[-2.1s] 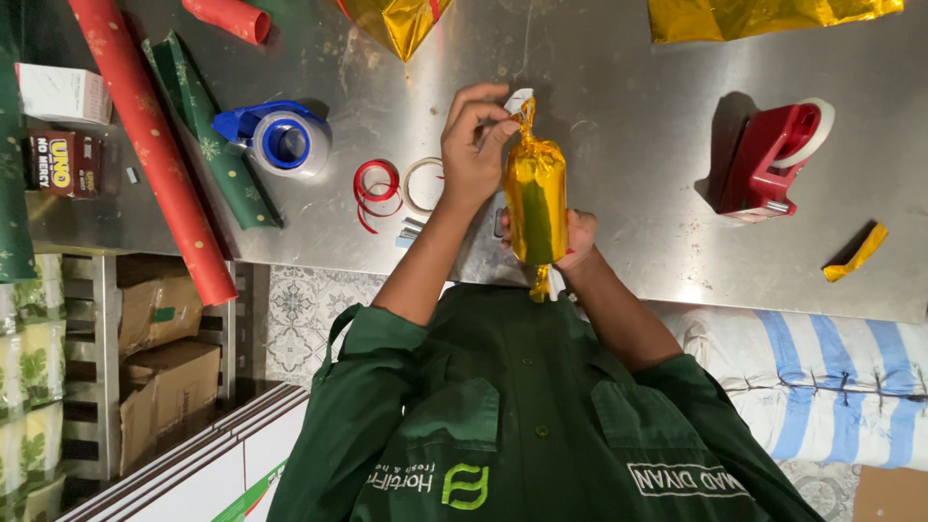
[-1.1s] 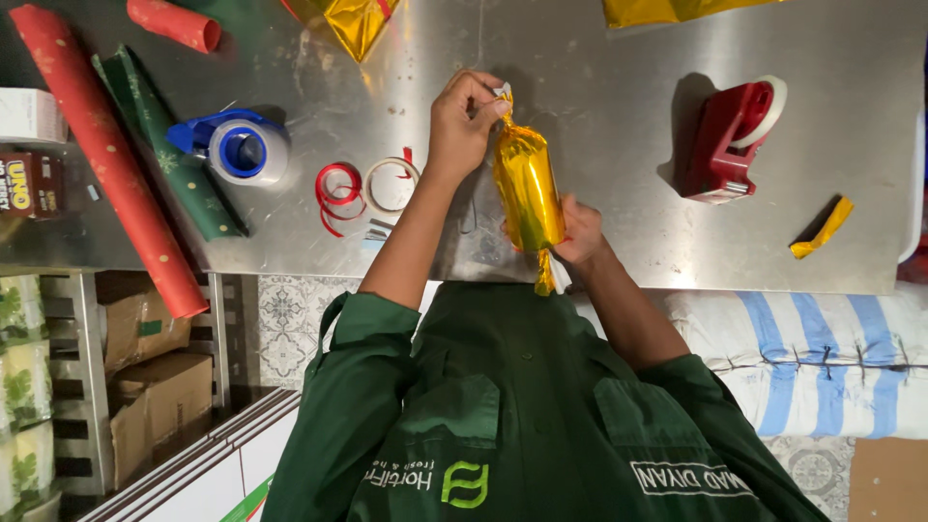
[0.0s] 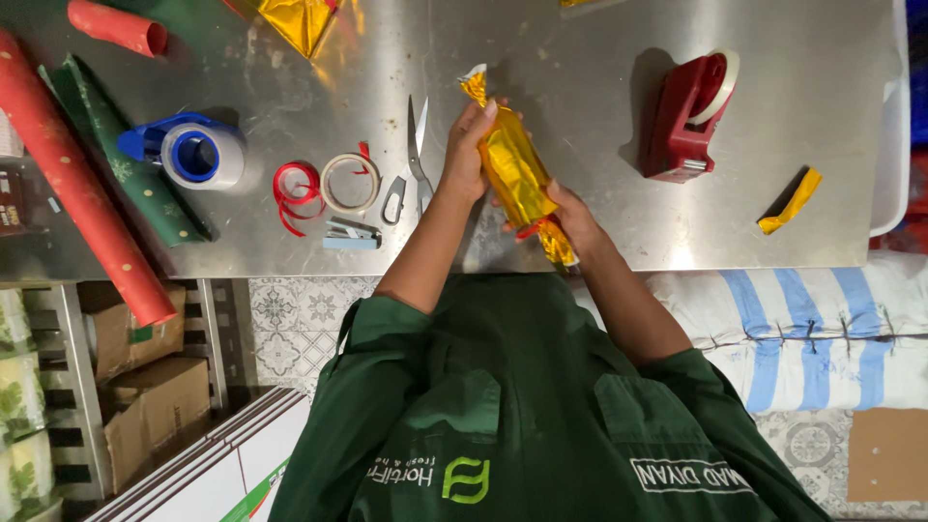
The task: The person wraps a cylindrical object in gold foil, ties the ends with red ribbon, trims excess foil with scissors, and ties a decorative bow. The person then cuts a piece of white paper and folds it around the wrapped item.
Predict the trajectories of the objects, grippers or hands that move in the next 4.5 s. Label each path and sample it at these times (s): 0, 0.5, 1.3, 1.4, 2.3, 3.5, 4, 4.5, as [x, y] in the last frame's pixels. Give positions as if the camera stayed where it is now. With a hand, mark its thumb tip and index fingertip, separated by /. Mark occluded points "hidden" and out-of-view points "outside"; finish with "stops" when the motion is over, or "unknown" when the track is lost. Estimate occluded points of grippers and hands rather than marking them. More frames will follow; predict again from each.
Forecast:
gold foil-wrapped cylinder: [515, 167] [485, 150] [390, 140] [392, 137] [406, 129] [399, 130] [403, 134] [409, 141]
grey-handled scissors: [413, 168] [413, 168] [449, 169] [434, 165] [462, 192] [420, 193] [425, 194] [432, 186]
left hand: [490, 105]/[503, 103] [443, 97]/[447, 94] [367, 162]/[342, 146] [371, 159]/[341, 142] [379, 135]/[361, 121] [370, 127]/[353, 113] [374, 128]/[354, 115] [379, 132]/[364, 118]
right hand: [555, 178]/[508, 174] [529, 198]/[520, 205] [464, 208]/[470, 191] [460, 218]/[467, 200] [513, 233]/[521, 200] [468, 209]/[484, 187] [469, 218]/[484, 196] [476, 213]/[489, 193]

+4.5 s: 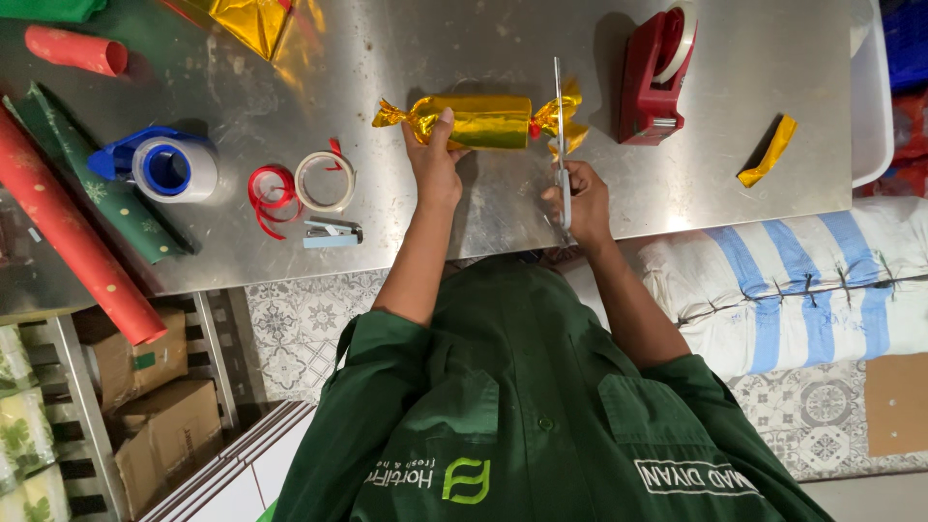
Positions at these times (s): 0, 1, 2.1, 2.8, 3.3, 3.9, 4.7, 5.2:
gold foil-wrapped cylinder: [473, 122] [490, 162] [487, 194] [488, 202] [492, 211] [492, 205] [491, 209] [480, 173]
grey-handled scissors: [561, 157] [586, 143] [603, 143] [602, 154] [598, 154] [608, 156] [594, 136] [551, 154]
left hand: [444, 114]/[422, 103] [502, 130]/[511, 100] [507, 142]/[540, 128] [508, 153]/[542, 139] [515, 160]/[551, 152] [512, 147]/[545, 140] [507, 152]/[542, 148] [461, 119]/[475, 117]
right hand: [543, 192]/[554, 170] [590, 200]/[581, 142] [614, 199]/[599, 156] [614, 210]/[607, 168] [611, 207]/[593, 166] [613, 217]/[594, 173] [595, 198]/[592, 160] [564, 187]/[570, 155]

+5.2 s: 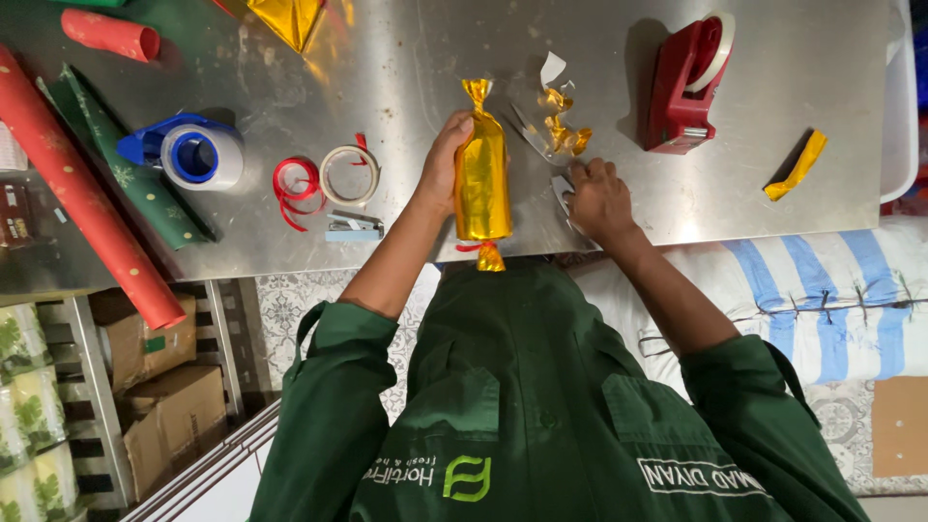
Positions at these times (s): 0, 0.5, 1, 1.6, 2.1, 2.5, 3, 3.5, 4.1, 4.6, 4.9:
gold foil-wrapped cylinder: [483, 177] [467, 148] [465, 150] [458, 165] [482, 155] [494, 154] [509, 156] [521, 141] [538, 156] stops
grey-handled scissors: [552, 162] [601, 163] stops
red ribbon roll: [296, 178] [296, 178] [296, 178] [296, 178] [296, 178] [296, 178] [296, 178] [296, 178] [323, 169] [219, 192] [219, 192]
short red ribbon strip: hidden hidden hidden hidden hidden hidden hidden hidden [354, 195] [351, 161] [360, 180]
left hand: [467, 122]/[481, 122] [419, 107]/[418, 97] [402, 97]/[419, 89] [408, 116]/[419, 113] [470, 138]/[436, 112] [486, 171]/[455, 137] [492, 178]/[468, 139] [374, 208]/[372, 196] [329, 184]/[331, 174] [333, 204]/[328, 178] [345, 218]/[344, 211]
right hand: [566, 196]/[573, 164] [503, 197]/[494, 184] [497, 189]/[489, 182] [476, 181]/[495, 137] [475, 176]/[494, 139] [488, 172]/[508, 142] [515, 171]/[529, 144] [526, 162]/[536, 121] [417, 183]/[409, 156] [352, 182]/[347, 183] [352, 174]/[346, 176]

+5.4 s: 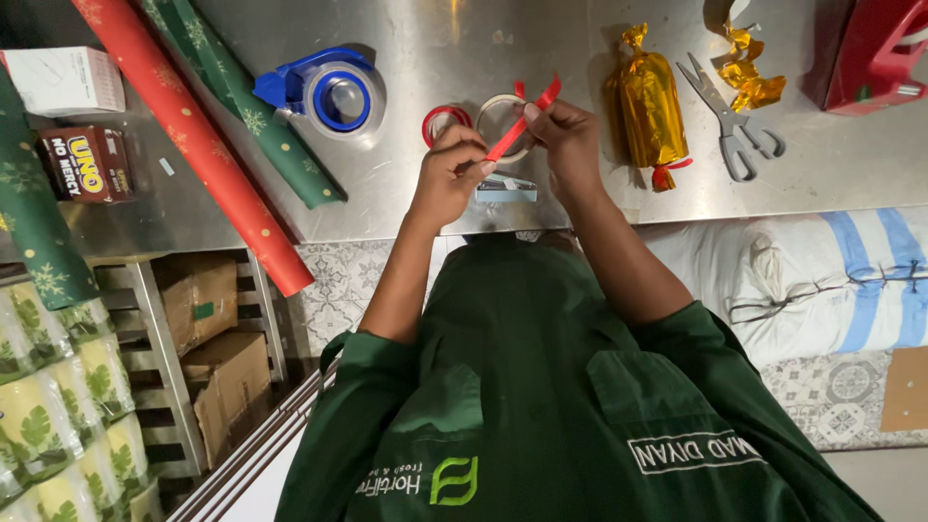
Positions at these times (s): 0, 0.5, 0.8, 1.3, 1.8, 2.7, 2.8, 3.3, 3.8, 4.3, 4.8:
grey-handled scissors: [728, 119] [728, 119] [728, 119] [696, 137] [705, 162] [555, 190] [557, 180] [553, 173] [544, 173] [553, 167] [549, 164]
short red ribbon strip: [522, 125] [529, 116] [484, 119] [518, 106] [511, 95] [510, 74] [525, 89] [531, 115] [516, 165] [526, 134] [527, 131]
left hand: [491, 167]/[485, 164] [488, 150]/[486, 151] [481, 138]/[485, 135] [510, 126]/[513, 130] [497, 121]/[505, 120] [500, 101]/[492, 69] [515, 109]/[501, 83] [527, 127]/[514, 77] [518, 141]/[525, 133] [531, 132]/[518, 141] [531, 134]/[526, 139]
right hand: [530, 110]/[524, 124] [538, 109]/[528, 112] [711, 112]/[714, 101] [689, 174]/[707, 164] [704, 202]/[701, 176] [575, 240]/[541, 206] [580, 231]/[543, 195] [557, 222]/[538, 184] [554, 223]/[534, 196] [577, 218]/[537, 189] [558, 214]/[535, 190]

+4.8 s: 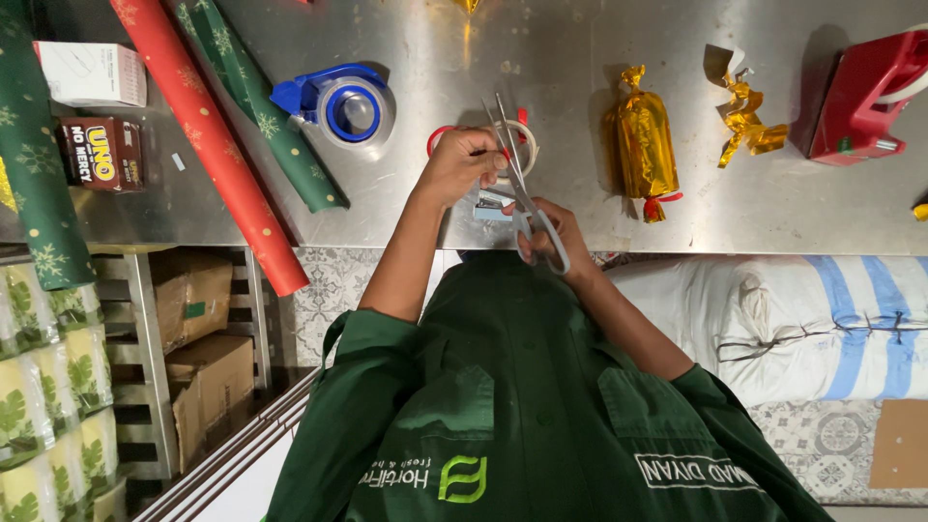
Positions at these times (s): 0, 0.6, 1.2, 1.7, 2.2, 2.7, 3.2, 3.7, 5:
gold foil-wrapped cylinder: [644, 145] [644, 145] [644, 145] [633, 133] [645, 129] [647, 137] [677, 133] [663, 141] [658, 146]
grey-handled scissors: [522, 190] [548, 161] [526, 149] stops
short red ribbon strip: [505, 157] [496, 141] [533, 149] [626, 120] [620, 94] [597, 83] [622, 86] [623, 94] [619, 94]
left hand: [508, 160]/[503, 165] [495, 150]/[500, 143] [524, 164]/[530, 152] [569, 104]/[574, 94] [613, 102]/[600, 97] [602, 78]/[599, 83] [622, 93]/[610, 93] [613, 99]/[616, 91] [613, 98]/[612, 96]
right hand: [525, 239]/[508, 214] [535, 193]/[569, 163] [539, 175]/[573, 131] [637, 118]/[629, 127] [622, 89]/[635, 90] [620, 89]/[613, 95] [630, 89]/[635, 92] [637, 86]/[635, 89] [620, 101]/[627, 89]

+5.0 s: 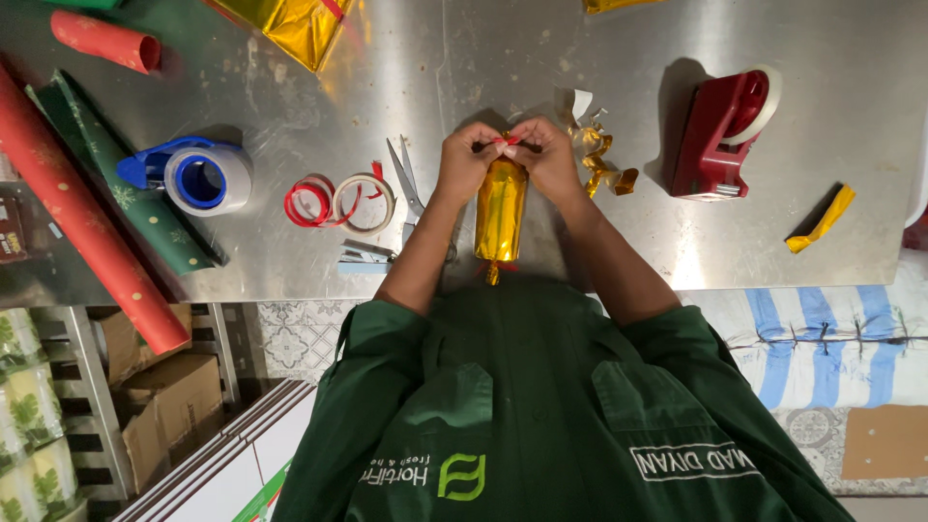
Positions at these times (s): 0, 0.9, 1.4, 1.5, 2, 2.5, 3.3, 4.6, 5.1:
left hand: [501, 144]/[500, 142] [498, 147]/[499, 146] [499, 147]/[500, 145] [500, 146]/[501, 147] [501, 146]/[503, 145] [502, 146]/[504, 123] [505, 143]/[511, 127] [494, 140]/[493, 144] [489, 140]/[489, 137]
right hand: [508, 147]/[512, 136] [510, 147]/[517, 139] [508, 148]/[511, 149] [507, 152]/[512, 151] [514, 151]/[512, 156] [515, 144]/[514, 136] [523, 158]/[515, 156] [524, 150]/[523, 150] [531, 151]/[537, 141]

